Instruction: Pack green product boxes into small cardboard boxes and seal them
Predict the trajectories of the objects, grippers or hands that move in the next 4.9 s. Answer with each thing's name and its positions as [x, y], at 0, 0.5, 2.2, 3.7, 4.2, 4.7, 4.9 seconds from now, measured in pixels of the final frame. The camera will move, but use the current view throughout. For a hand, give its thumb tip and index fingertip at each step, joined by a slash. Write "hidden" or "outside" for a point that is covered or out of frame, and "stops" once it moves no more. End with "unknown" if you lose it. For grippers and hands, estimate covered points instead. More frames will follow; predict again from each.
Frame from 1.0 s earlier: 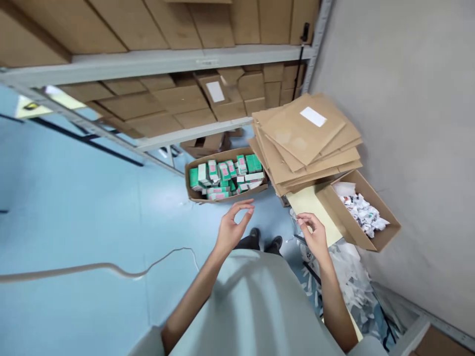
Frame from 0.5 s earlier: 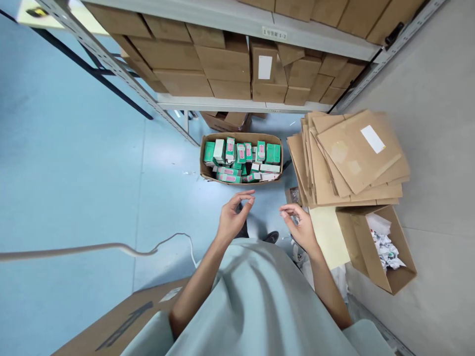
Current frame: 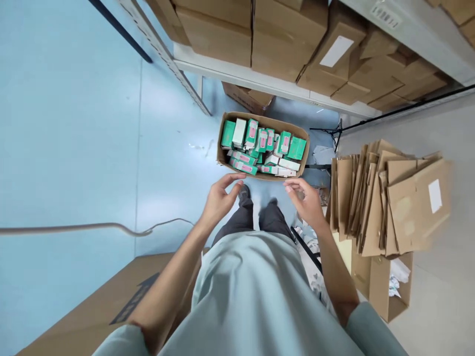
green product box with pink picture: hidden hidden [240, 182] outside outside outside outside
left hand: [245, 181]/[245, 179] [233, 151]/[233, 153] [233, 191]/[236, 193] unknown
right hand: [287, 186]/[284, 184] [254, 134]/[254, 133] [239, 171]/[239, 169] outside outside outside outside

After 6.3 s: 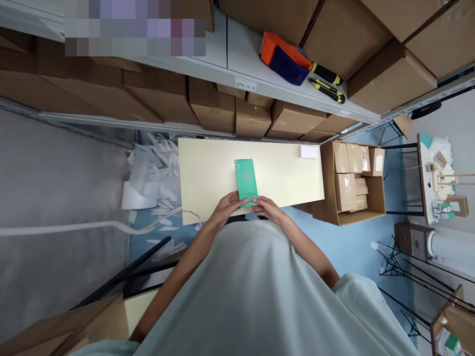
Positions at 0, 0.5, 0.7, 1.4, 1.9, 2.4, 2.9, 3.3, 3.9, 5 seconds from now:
green product box with pink picture: [246, 183] [252, 182] [257, 183] [257, 179] [263, 182] [261, 182] [266, 187] [266, 185] [267, 190] [276, 189]
left hand: [248, 199]/[244, 193] [255, 201]/[241, 189] [253, 200]/[245, 191] [262, 201]/[243, 191] [260, 205]/[255, 194] [263, 206]/[247, 192] [265, 207]/[261, 200] [268, 205]/[257, 196] [265, 210]/[262, 202] [264, 203]/[253, 193]
right hand: [250, 200]/[253, 201] [251, 169]/[259, 158] [257, 167]/[259, 160] [256, 169]/[266, 156] [266, 171]/[267, 153] [258, 179]/[271, 155] [271, 180]/[274, 159] [267, 183]/[278, 160] [272, 184]/[279, 162] [279, 183]/[287, 162]

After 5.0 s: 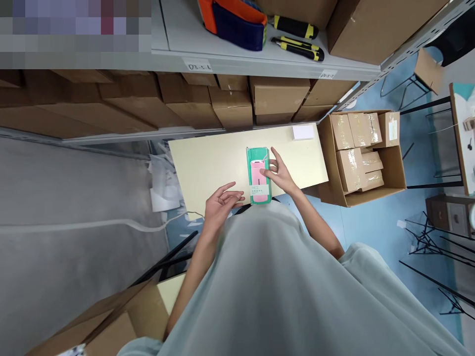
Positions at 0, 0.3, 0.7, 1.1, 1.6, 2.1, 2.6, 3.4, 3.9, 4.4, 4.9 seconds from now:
green product box with pink picture: [259, 176] [259, 176] [257, 178] [258, 179] [258, 180] [257, 180] [257, 179] [242, 192] [256, 183] [261, 178] [243, 176]
left hand: [241, 193]/[235, 184] [241, 192]/[237, 183] [242, 194]/[237, 183] [245, 196]/[240, 185] [246, 198]/[242, 185] [248, 198]/[243, 186] [248, 195]/[247, 185] [238, 213]/[239, 197] [257, 203]/[251, 189] [263, 199]/[253, 183] [249, 202]/[234, 185]
right hand: [259, 169]/[270, 145] [259, 170]/[270, 147] [258, 171]/[268, 147] [258, 172]/[268, 148] [257, 174]/[268, 149] [257, 174]/[267, 150] [257, 174]/[265, 149] [241, 185]/[253, 160] [256, 176]/[261, 152] [262, 171]/[264, 149] [235, 179]/[255, 148]

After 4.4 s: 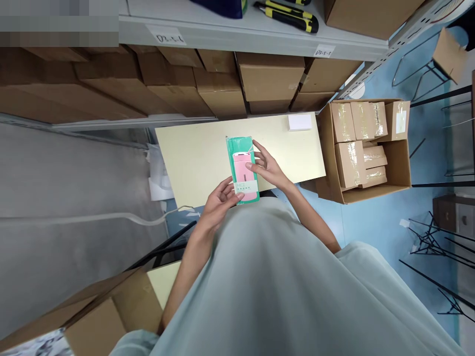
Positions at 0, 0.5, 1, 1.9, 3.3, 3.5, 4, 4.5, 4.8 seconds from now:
green product box with pink picture: [243, 170] [227, 167] [231, 170] [234, 166] [206, 165] [211, 174] [206, 177] [185, 166] [171, 157]
left hand: [243, 194]/[237, 176] [229, 196]/[216, 177] [222, 194]/[224, 182] [235, 194]/[224, 175] [175, 209]/[177, 171] [169, 199]/[176, 169] [160, 192]/[172, 175] [148, 189]/[158, 184] [156, 178]/[158, 176]
right hand: [243, 163]/[249, 138] [212, 171]/[237, 137] [225, 168]/[247, 141] [234, 167]/[240, 142] [207, 138]/[217, 145] [219, 150]/[223, 165] [220, 173]/[216, 183] [188, 145]/[193, 150] [155, 133]/[163, 133]

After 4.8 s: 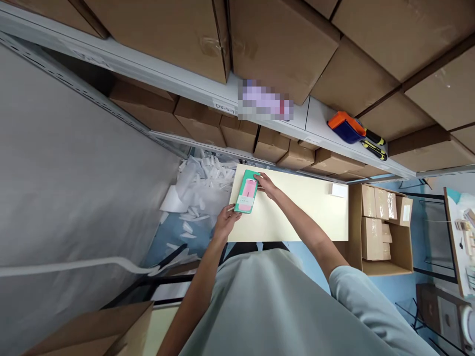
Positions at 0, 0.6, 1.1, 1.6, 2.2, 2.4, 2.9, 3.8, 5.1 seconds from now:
small brown cardboard box with white label: hidden hidden hidden hidden hidden hidden hidden outside [304, 209]
left hand: [241, 210]/[235, 205] [232, 208]/[229, 206] [208, 291]/[208, 280] outside unknown
right hand: [253, 175]/[255, 175] [250, 181]/[253, 174] [242, 251]/[236, 236] outside outside unknown

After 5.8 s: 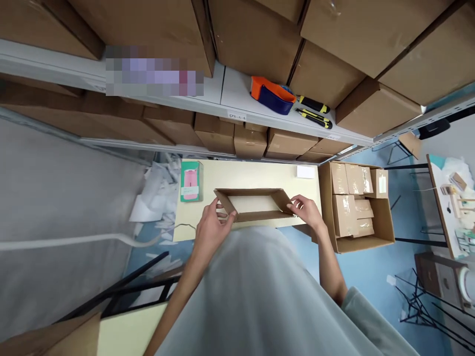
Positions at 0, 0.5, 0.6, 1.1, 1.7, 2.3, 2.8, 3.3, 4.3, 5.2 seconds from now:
small brown cardboard box with white label: [255, 204] [262, 201] [261, 200] [264, 199] [265, 202] [265, 201] [264, 200] [265, 199] [261, 200] [249, 208]
left hand: [233, 211]/[221, 197] [230, 210]/[230, 196] [232, 209]/[228, 194] [238, 212]/[235, 194] [252, 221]/[247, 215] [242, 201]/[240, 198] [244, 205]/[238, 198] [247, 203]/[240, 200] [241, 203]/[235, 200] [253, 124]/[254, 113]
right hand: [289, 204]/[291, 203] [291, 199]/[291, 201] [289, 197]/[290, 196] [289, 177]/[289, 177] [287, 186]/[284, 184] [288, 199]/[287, 195] [287, 200]/[288, 193] [286, 201]/[287, 203] [283, 203]/[283, 201] [271, 103]/[273, 92]

